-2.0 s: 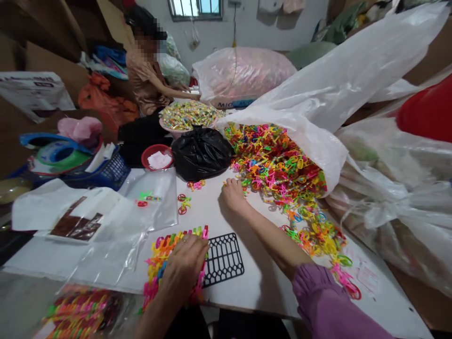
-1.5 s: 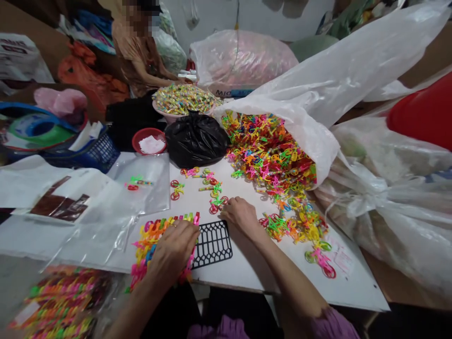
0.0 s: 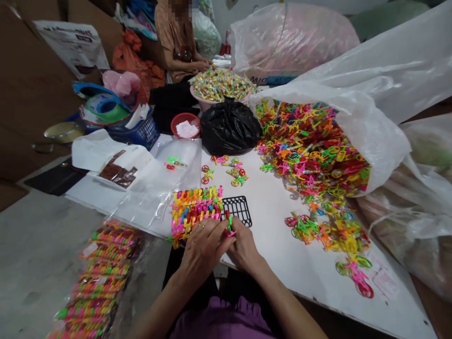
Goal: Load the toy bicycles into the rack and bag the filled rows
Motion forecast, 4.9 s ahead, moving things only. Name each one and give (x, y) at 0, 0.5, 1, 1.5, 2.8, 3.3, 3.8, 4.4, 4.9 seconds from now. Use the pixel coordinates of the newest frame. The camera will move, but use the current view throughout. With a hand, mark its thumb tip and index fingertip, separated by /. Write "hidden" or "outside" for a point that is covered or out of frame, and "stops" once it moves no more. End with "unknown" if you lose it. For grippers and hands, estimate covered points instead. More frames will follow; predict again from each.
black plastic rack with rows of toy bicycles: (212, 215) (213, 223) (216, 222) (219, 222) hidden (211, 228) (216, 230) (219, 220) (215, 218)
green and yellow toy bicycle with red wheels: (239, 179) (239, 179) (250, 188) (240, 202) hidden hidden hidden hidden hidden
pink toy bicycle with green wheels: (235, 167) (235, 167) (235, 167) (235, 167) (235, 167) (235, 167) (251, 181) (256, 186) (244, 222)
left hand: (230, 235)/(228, 222) (220, 245)/(230, 239) (219, 244)/(230, 235) (231, 205)/(234, 203) unknown
right hand: (225, 232)/(225, 231) (236, 196)/(235, 197) (255, 201)/(251, 199) (243, 207)/(244, 205) unknown

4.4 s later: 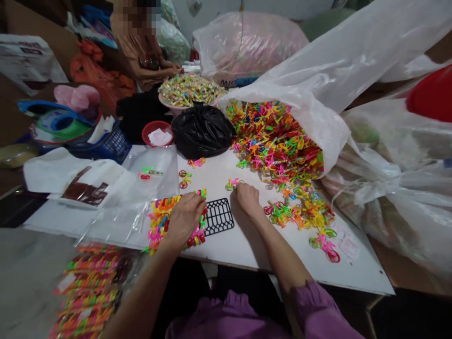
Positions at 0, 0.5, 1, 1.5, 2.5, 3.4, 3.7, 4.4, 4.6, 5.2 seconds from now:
black plastic rack with rows of toy bicycles: (192, 221) (189, 221) (189, 216) (186, 221) (194, 225) (196, 228) (195, 227) (196, 228) (196, 230) (190, 225)
pink toy bicycle with green wheels: (234, 185) (223, 221) (208, 225) hidden hidden hidden hidden hidden hidden hidden
green toy bicycle with yellow wheels: (242, 164) (242, 164) (242, 164) (242, 164) (227, 165) (228, 186) (233, 180) (222, 189) (225, 201) (211, 206)
left hand: (204, 203)/(206, 205) (204, 198)/(205, 200) (211, 230)/(211, 220) (207, 232)/(214, 226) (212, 215)/(219, 211) (212, 213)/(215, 212) (209, 211)/(211, 210) (223, 202)/(214, 186) (206, 203)/(200, 189) (218, 210)/(216, 200)
right hand: (239, 192)/(239, 193) (215, 228)/(216, 224) (212, 230)/(208, 226) (215, 224)/(215, 224) (226, 175)/(227, 173) (232, 192)/(235, 190) (236, 187)/(238, 188) (227, 206)/(225, 202) (228, 211)/(226, 210) (217, 215)/(211, 209)

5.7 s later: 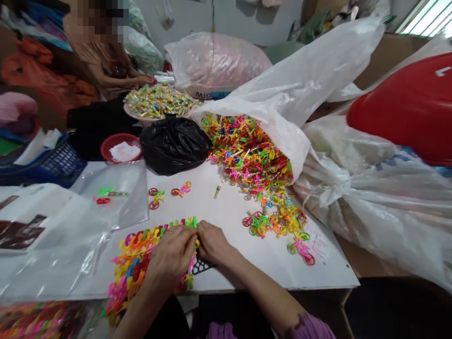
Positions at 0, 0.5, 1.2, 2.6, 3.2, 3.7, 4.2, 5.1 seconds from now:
black plastic rack with rows of toy bicycles: (164, 261) (170, 259) (161, 256) (157, 261) (156, 262) (155, 258) (158, 262) (153, 262)
pink toy bicycle with yellow and red wheels: hidden hidden (221, 208) (204, 240) (208, 251) (190, 252) hidden hidden
left hand: (194, 236)/(197, 233) (199, 233)/(199, 232) (186, 232)/(187, 231) (201, 254)/(198, 241) (173, 278)/(175, 264) (187, 274)/(192, 262) (175, 241)/(178, 233) (180, 240)/(184, 236)
right hand: (198, 240)/(195, 235) (206, 232)/(202, 227) (229, 228)/(226, 226) (204, 252)/(204, 250) (200, 261)/(199, 259) (191, 268)/(189, 262) (194, 236)/(189, 231) (185, 240)/(184, 243)

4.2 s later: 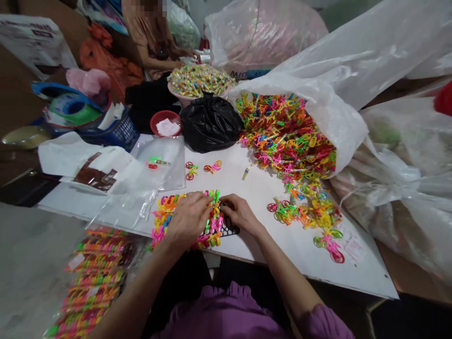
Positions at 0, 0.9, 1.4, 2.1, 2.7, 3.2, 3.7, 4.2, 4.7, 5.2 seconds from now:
black plastic rack with rows of toy bicycles: (196, 219) (191, 219) (195, 215) (189, 216) (184, 218) (183, 215) (181, 214) (183, 216) (182, 208) (183, 212)
pink and yellow toy bicycle with red wheels: hidden hidden hidden (282, 159) (238, 182) (211, 195) (207, 195) (210, 194) hidden hidden
pink toy bicycle with lime wheels: hidden hidden hidden hidden hidden hidden hidden hidden (235, 177) (224, 214)
left hand: (211, 205)/(213, 200) (215, 205)/(217, 204) (212, 205)/(217, 203) (212, 207)/(218, 205) (208, 199)/(212, 200) (205, 197)/(211, 196) (214, 201)/(212, 192) (210, 198)/(212, 199) (210, 191)/(210, 193) (207, 193)/(209, 194)
right hand: (224, 207)/(220, 202) (216, 208)/(214, 211) (253, 165)/(248, 163) (281, 165)/(277, 162) (235, 191)/(238, 193) (214, 204)/(209, 201) (213, 203)/(208, 202) (214, 204)/(212, 202) (240, 185)/(240, 183) (215, 218)/(214, 218)

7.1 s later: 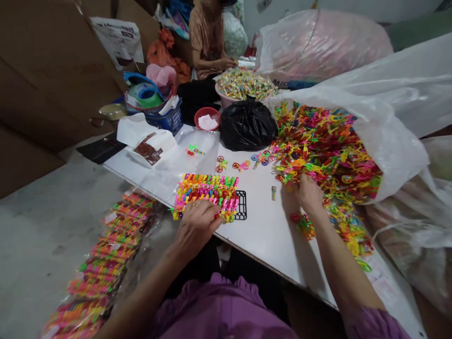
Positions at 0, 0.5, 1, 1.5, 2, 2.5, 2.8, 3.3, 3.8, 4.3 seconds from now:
pink and orange toy bicycle: (299, 179) (278, 216) (277, 210) (277, 210) (275, 210) (277, 204) (272, 193) (261, 193) (246, 184) (240, 181)
left hand: (223, 216)/(221, 209) (224, 211)/(222, 213) (223, 189)/(224, 183) (225, 188)/(227, 190) (236, 190)/(234, 181) (214, 185)/(214, 180) (243, 191)/(244, 192) (241, 189)/(243, 187) (244, 192)/(244, 179) (241, 188)/(244, 191)
right hand: (297, 182)/(299, 179) (281, 219)/(279, 217) (243, 193)/(241, 187) (231, 186)/(230, 188) (284, 208)/(281, 205) (287, 214)/(287, 216) (282, 203)/(281, 203) (254, 204)/(256, 204) (240, 195)/(236, 193) (238, 196)/(235, 194)

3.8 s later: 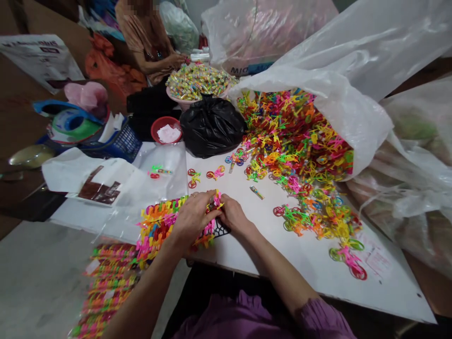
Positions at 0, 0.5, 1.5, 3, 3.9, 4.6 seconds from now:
black plastic rack with rows of toy bicycles: (184, 223) (178, 228) (180, 232) (179, 235) (176, 230) (175, 230)
pink toy bicycle with blue wheels: (234, 159) (234, 159) (233, 196) (221, 233) (215, 233) (211, 233)
yellow and green toy bicycle: hidden hidden hidden hidden (252, 174) (234, 199)
left hand: (218, 208)/(216, 193) (212, 207)/(217, 207) (218, 208)/(215, 201) (220, 249)/(222, 234) (202, 247)/(213, 239) (204, 244)/(212, 238)
right hand: (218, 210)/(213, 208) (216, 211)/(213, 208) (241, 207)/(239, 203) (222, 244)/(218, 239) (260, 175)/(260, 171) (237, 191)/(232, 192)

